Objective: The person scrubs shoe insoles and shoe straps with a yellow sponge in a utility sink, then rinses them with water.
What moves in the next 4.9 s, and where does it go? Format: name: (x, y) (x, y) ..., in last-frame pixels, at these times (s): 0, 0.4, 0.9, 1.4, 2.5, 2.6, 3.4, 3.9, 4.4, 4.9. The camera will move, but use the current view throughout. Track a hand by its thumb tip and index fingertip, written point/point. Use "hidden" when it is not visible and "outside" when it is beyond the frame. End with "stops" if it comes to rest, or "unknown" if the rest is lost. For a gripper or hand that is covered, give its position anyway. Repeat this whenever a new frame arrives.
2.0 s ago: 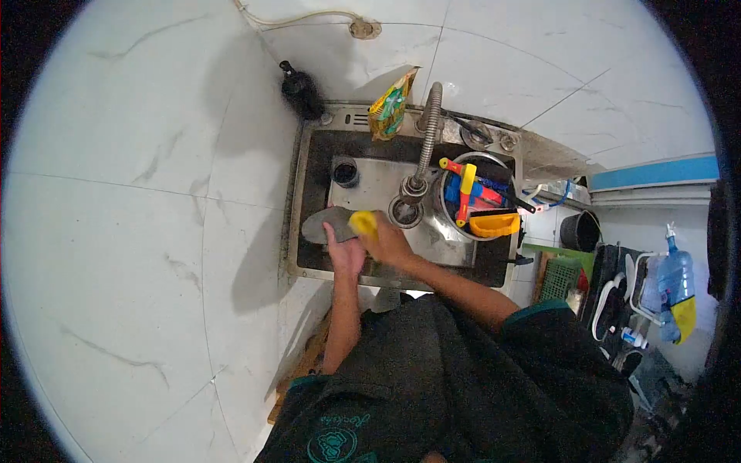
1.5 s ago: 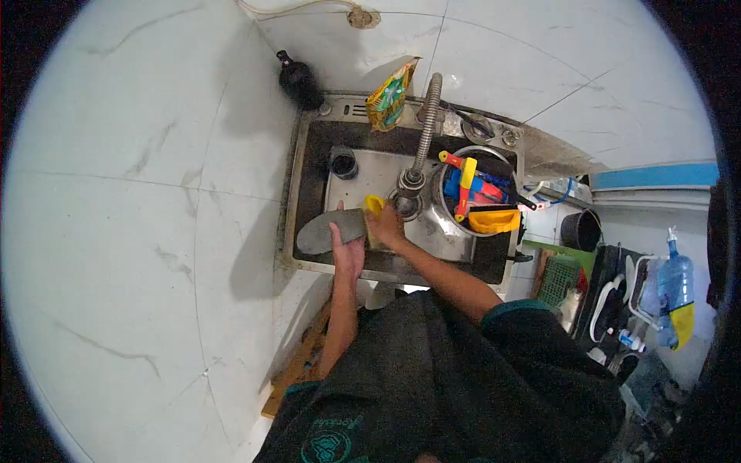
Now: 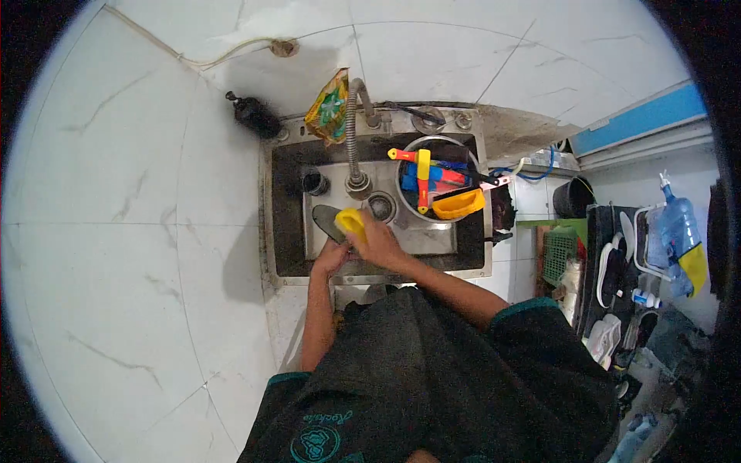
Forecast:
gray insole with blue underside: (331, 223) (379, 232) (381, 216) (374, 216) (367, 219) (362, 215) (336, 227) (320, 212) (360, 209) (365, 202)
yellow scrub brush: (351, 223) (406, 216) (432, 162) (439, 168) stops
left hand: (354, 236)/(349, 221) (374, 205)/(374, 201) (369, 196)/(365, 188) (348, 183)/(354, 178) (342, 194)/(351, 191) (343, 193)/(357, 190) (321, 217)/(309, 205) (301, 210)/(332, 197) unknown
right hand: (350, 230)/(362, 210) (406, 224)/(418, 202) (428, 190)/(438, 168) (383, 232)/(380, 233) (373, 218)/(382, 224) (372, 214)/(381, 217) (325, 215)/(340, 217) (309, 209)/(318, 200) (350, 201)/(357, 205) (350, 202)/(361, 194)

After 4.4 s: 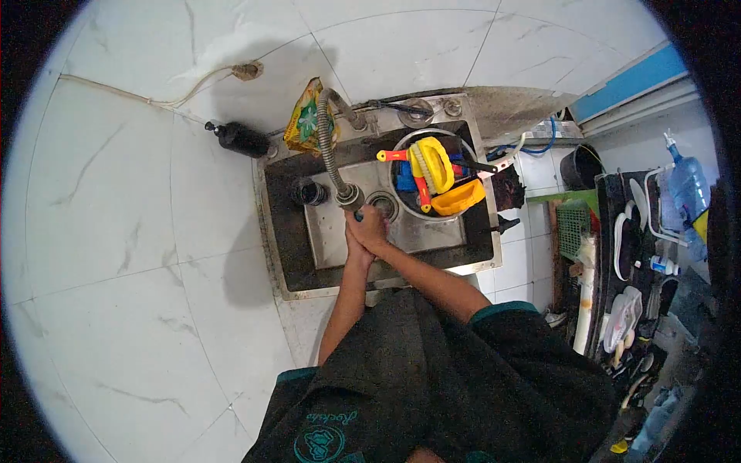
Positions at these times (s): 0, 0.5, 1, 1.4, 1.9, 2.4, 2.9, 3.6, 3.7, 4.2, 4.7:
gray insole with blue underside: (358, 216) (361, 209) (355, 213) (356, 209) (360, 206) (363, 203) (379, 241) (450, 242) (498, 228) (511, 195) (358, 190)
right hand: (346, 210)/(355, 213) (345, 212)/(356, 202) (344, 212)/(354, 202) (345, 210)/(356, 203) (346, 211)/(357, 202) (355, 208)/(361, 200) (373, 243)/(379, 227) (477, 247)/(475, 226) (514, 244)/(514, 219) (510, 216)/(492, 224) (375, 221)/(382, 212)

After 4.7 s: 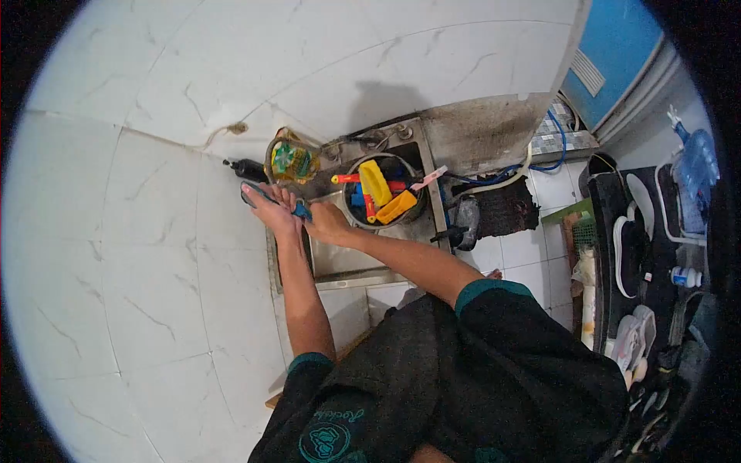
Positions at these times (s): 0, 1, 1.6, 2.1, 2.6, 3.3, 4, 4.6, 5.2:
gray insole with blue underside: (278, 200) (274, 213) (271, 214) (468, 159) (692, 246) (681, 243) (655, 233) (652, 228) (644, 202)
left hand: (243, 185)/(268, 194) (227, 194)/(250, 205) (224, 198)/(250, 203) (381, 86)/(412, 98) (676, 207)/(676, 208) (668, 202)/(664, 203) (638, 202)/(634, 187) (593, 194)/(588, 191) (552, 228)/(550, 224)
right hand: (305, 223)/(315, 218) (295, 225)/(309, 215) (291, 231)/(306, 233) (450, 190)/(450, 172) (647, 251)/(646, 242) (642, 306)/(644, 297) (639, 300)/(646, 299) (627, 242)/(629, 241) (638, 200)/(651, 190)

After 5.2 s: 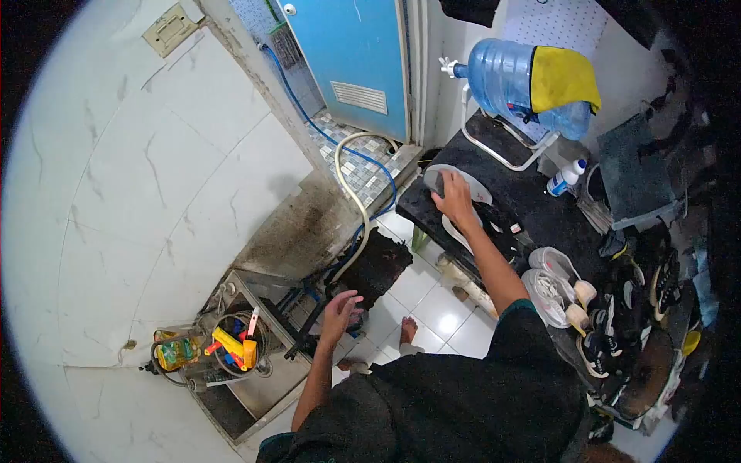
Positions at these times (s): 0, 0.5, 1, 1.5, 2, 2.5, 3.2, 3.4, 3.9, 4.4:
gray insole with blue underside: (442, 189) (227, 319) (218, 398) (235, 387) (239, 388) (243, 390) (215, 411) (218, 410) (241, 406) (237, 401)
left hand: (352, 299)/(355, 293) (271, 327)/(249, 320) (233, 393)/(239, 396) (245, 382)/(247, 381) (241, 374)/(242, 374) (245, 374)/(247, 377) (206, 412)/(208, 400) (210, 407)/(211, 398) (222, 405)/(229, 401) (216, 400)/(227, 396)
right hand: (435, 193)/(442, 172) (216, 323)/(201, 314) (194, 385)/(207, 393) (210, 375)/(215, 370) (206, 384)/(211, 386) (225, 378)/(221, 370) (214, 410)/(214, 405) (215, 417)/(208, 406) (162, 106)/(162, 84) (173, 54)/(170, 19)

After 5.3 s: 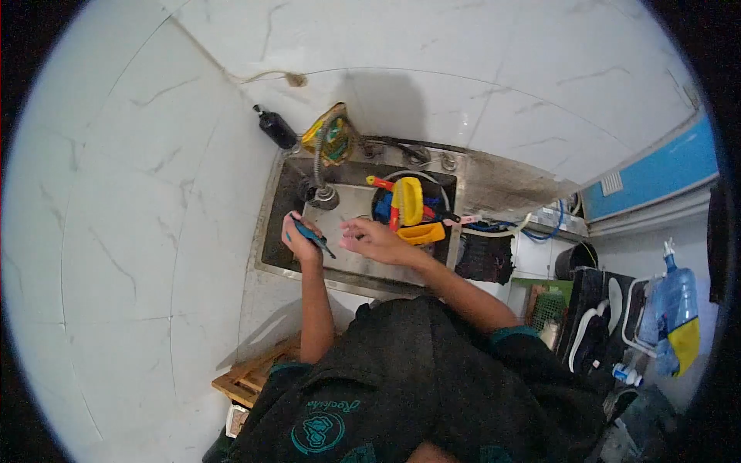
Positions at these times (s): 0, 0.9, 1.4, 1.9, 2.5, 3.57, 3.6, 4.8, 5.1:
gray insole with blue underside: (310, 235) (278, 200) (284, 192) (301, 200) (330, 209) (623, 325) (624, 323) (611, 321) (601, 321)
left hand: (289, 218)/(302, 218) (256, 206)/(285, 186) (264, 199)/(288, 185) (259, 214)/(279, 204) (316, 235)/(308, 203) (619, 332)/(618, 325) (619, 332)/(618, 325) (613, 320)/(603, 326) (603, 319)/(594, 322)
right hand: (344, 242)/(342, 229) (263, 202)/(277, 203) (267, 193)/(278, 194) (284, 201)/(294, 214) (312, 212)/(323, 211) (631, 331)/(636, 327) (631, 331)/(635, 327) (625, 347)/(626, 346) (603, 349)/(604, 349)

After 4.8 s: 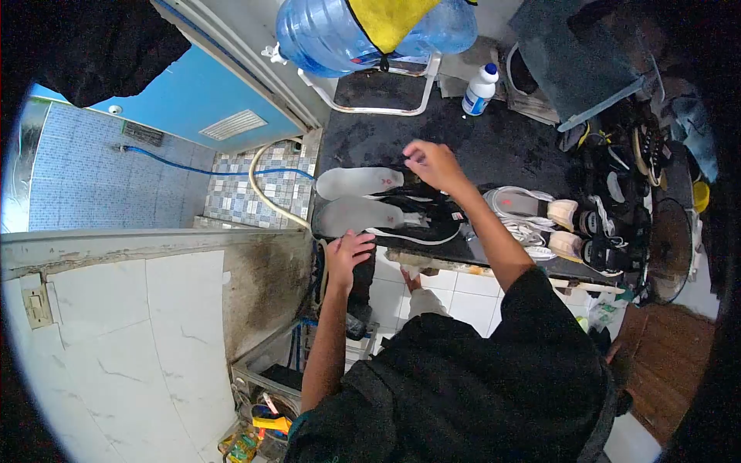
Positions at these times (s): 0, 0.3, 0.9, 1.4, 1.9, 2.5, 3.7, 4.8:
black sneaker with white sole: (421, 225) (407, 223) (418, 230) (418, 230) (418, 230) (418, 230) (416, 238) (416, 246)
left hand: (350, 229)/(366, 234) (357, 233)/(366, 237) (364, 230)/(368, 233) (323, 227)/(317, 223) (340, 181)/(317, 170) (305, 249)/(298, 240) (332, 257)/(320, 245) (257, 318)/(259, 304)
right hand: (408, 165)/(408, 157) (408, 217)/(410, 210) (367, 193)/(365, 164) (383, 171)/(378, 165) (381, 170)/(376, 162) (432, 178)/(435, 167) (437, 218)/(439, 212) (373, 239)/(367, 222)

